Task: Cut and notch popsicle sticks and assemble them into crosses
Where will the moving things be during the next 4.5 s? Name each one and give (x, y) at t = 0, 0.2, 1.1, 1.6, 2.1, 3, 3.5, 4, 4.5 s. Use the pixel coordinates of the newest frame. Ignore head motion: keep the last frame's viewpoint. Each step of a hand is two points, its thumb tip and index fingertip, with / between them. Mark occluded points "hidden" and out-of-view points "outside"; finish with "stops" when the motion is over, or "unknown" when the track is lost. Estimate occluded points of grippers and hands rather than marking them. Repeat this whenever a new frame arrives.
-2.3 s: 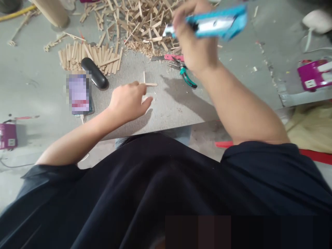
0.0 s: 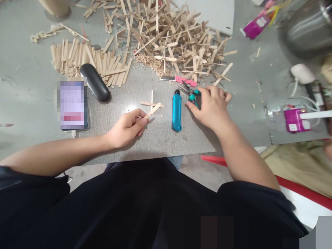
teal-handled needle-nose pliers: (193, 95) (194, 95) (158, 108) (158, 112) (159, 115) (159, 115) (159, 116) (161, 120) (160, 120)
wooden popsicle stick: (150, 113) (147, 112) (141, 105) (143, 108) (141, 110) (142, 110) (141, 109) (144, 112) (146, 113)
left hand: (150, 121)/(146, 125) (149, 119)/(143, 123) (146, 114)/(140, 119) (145, 117)/(140, 121) (144, 116)/(141, 122) (143, 117)/(139, 121) (145, 116)/(140, 121) (147, 121)/(142, 123) (151, 121)/(143, 122)
right hand: (186, 102)/(193, 90) (193, 100)/(196, 92) (160, 116)/(159, 111) (159, 122)/(160, 113) (161, 120)/(162, 116) (163, 120)/(160, 114) (162, 122)/(161, 116) (161, 125)/(163, 121) (160, 127)/(163, 124)

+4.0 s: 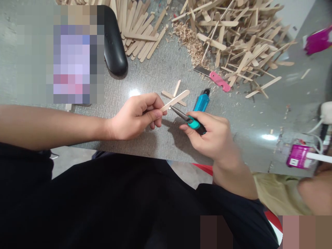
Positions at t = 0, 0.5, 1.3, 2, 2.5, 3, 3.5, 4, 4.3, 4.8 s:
teal-handled needle-nose pliers: (191, 122) (192, 123) (191, 114) (204, 97) (198, 100) (198, 98) (204, 96) (188, 111) (187, 114) (188, 116)
wooden popsicle stick: (170, 104) (171, 107) (170, 105) (173, 112) (160, 92) (157, 89) (160, 93) (163, 91) (166, 96) (168, 97)
left hand: (170, 116)/(160, 117) (175, 118)/(162, 117) (179, 119)/(161, 118) (180, 128)/(163, 130) (173, 101)/(153, 106) (168, 93)/(151, 103) (176, 97)/(155, 102) (171, 100)/(156, 105) (174, 102)/(160, 107) (177, 103)/(161, 108)
right hand: (178, 124)/(180, 120) (177, 127)/(180, 124) (186, 115)/(187, 110) (195, 101)/(198, 94) (199, 105)/(195, 86) (194, 104)/(196, 93) (196, 100)/(198, 92) (180, 115)/(177, 109) (179, 118)/(178, 112) (179, 118)/(178, 114)

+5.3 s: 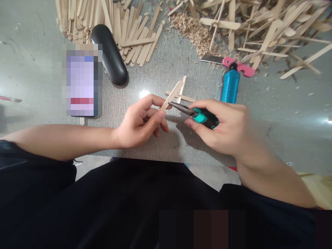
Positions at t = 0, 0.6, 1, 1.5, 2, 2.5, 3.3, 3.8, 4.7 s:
teal-handled needle-nose pliers: (196, 114) (199, 115) (200, 105) (198, 118) (209, 119) (199, 114) (198, 115) (197, 114) (194, 111)
wooden popsicle stick: (168, 102) (170, 105) (170, 102) (170, 101) (164, 94) (170, 99) (171, 100) (171, 99) (155, 84)
left hand: (177, 108)/(164, 112) (175, 115)/(166, 118) (178, 111)/(167, 117) (169, 109)/(162, 114) (171, 99)/(157, 107) (176, 107)/(163, 112) (176, 110)/(163, 113) (178, 109)/(164, 112) (163, 88)/(154, 97)
right hand: (187, 119)/(186, 115) (194, 117)/(192, 118) (198, 102)/(197, 103) (185, 123)/(190, 128) (192, 124)/(196, 126) (191, 119)/(188, 118) (189, 119)/(188, 120) (188, 119)/(188, 120) (191, 116)/(188, 110)

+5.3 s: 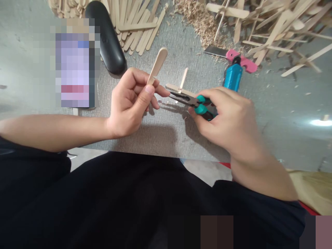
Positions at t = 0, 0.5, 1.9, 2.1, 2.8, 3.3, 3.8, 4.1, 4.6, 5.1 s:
teal-handled needle-nose pliers: (199, 104) (200, 104) (196, 110) (196, 110) (198, 110) (197, 105) (195, 115) (199, 119) (209, 105) (202, 102)
wooden popsicle stick: (153, 76) (160, 79) (169, 92) (169, 92) (170, 96) (171, 95) (168, 102) (171, 103) (172, 103) (172, 98)
left hand: (159, 84)/(152, 89) (169, 86)/(157, 93) (176, 102)/(161, 106) (176, 102)/(161, 106) (177, 106)/(162, 110) (183, 104)/(162, 108) (180, 111)/(161, 111) (177, 111)/(163, 114) (179, 112)/(166, 120) (183, 106)/(165, 112)
right hand: (192, 108)/(192, 103) (194, 110)/(192, 104) (185, 114)/(186, 112) (185, 113)/(186, 113) (189, 113)/(189, 115) (190, 110)/(188, 105) (178, 120)/(185, 121) (183, 124)/(190, 127) (199, 104)/(201, 100) (192, 108)/(194, 104)

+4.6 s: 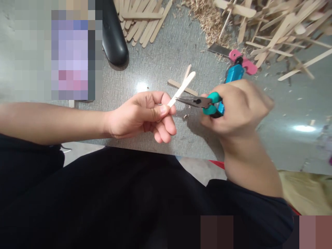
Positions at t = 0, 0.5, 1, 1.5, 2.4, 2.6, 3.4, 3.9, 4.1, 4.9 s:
teal-handled needle-nose pliers: (209, 104) (203, 100) (203, 100) (199, 104) (197, 117) (196, 118) (197, 108) stops
wooden popsicle stick: (175, 98) (176, 93) (170, 80) (171, 89) (173, 91) (171, 93) (171, 85) (172, 86) stops
left hand: (184, 107)/(168, 115) (189, 100)/(167, 107) (184, 89)/(165, 97) (183, 97)/(164, 102) (172, 103)/(161, 104) (167, 101)/(160, 105) (180, 93)/(162, 99) (179, 97)/(163, 99) (180, 98)/(162, 98) (185, 99)/(162, 101)
right hand: (199, 102)/(201, 98) (192, 106)/(196, 101) (194, 103)/(196, 101) (186, 108)/(188, 105) (182, 127)/(195, 136) (188, 127)/(197, 138) (185, 113)/(185, 109) (182, 114)/(185, 111) (182, 114)/(185, 113) (185, 113)/(189, 110)

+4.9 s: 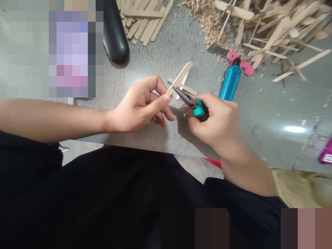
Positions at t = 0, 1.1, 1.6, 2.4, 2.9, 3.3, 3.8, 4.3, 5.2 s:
teal-handled needle-nose pliers: (196, 107) (197, 108) (195, 109) (196, 112) (193, 117) (189, 109) (193, 104) (193, 105) (199, 112)
wooden popsicle stick: (173, 86) (172, 81) (173, 85) (173, 88) (170, 89) (167, 83) (166, 79) (159, 71) (173, 96)
left hand: (186, 98)/(163, 100) (182, 86)/(161, 94) (179, 95)/(162, 99) (176, 98)/(157, 103) (171, 93)/(158, 99) (164, 91)/(157, 96) (164, 96)/(156, 97) (162, 73)/(155, 85) (173, 92)/(158, 101)
right hand: (185, 112)/(188, 109) (185, 114)/(188, 110) (183, 114)/(185, 112) (182, 116)/(194, 122) (184, 121)/(193, 135) (178, 114)/(183, 112) (183, 108)/(185, 106) (184, 110)/(185, 104) (186, 117)/(185, 114)

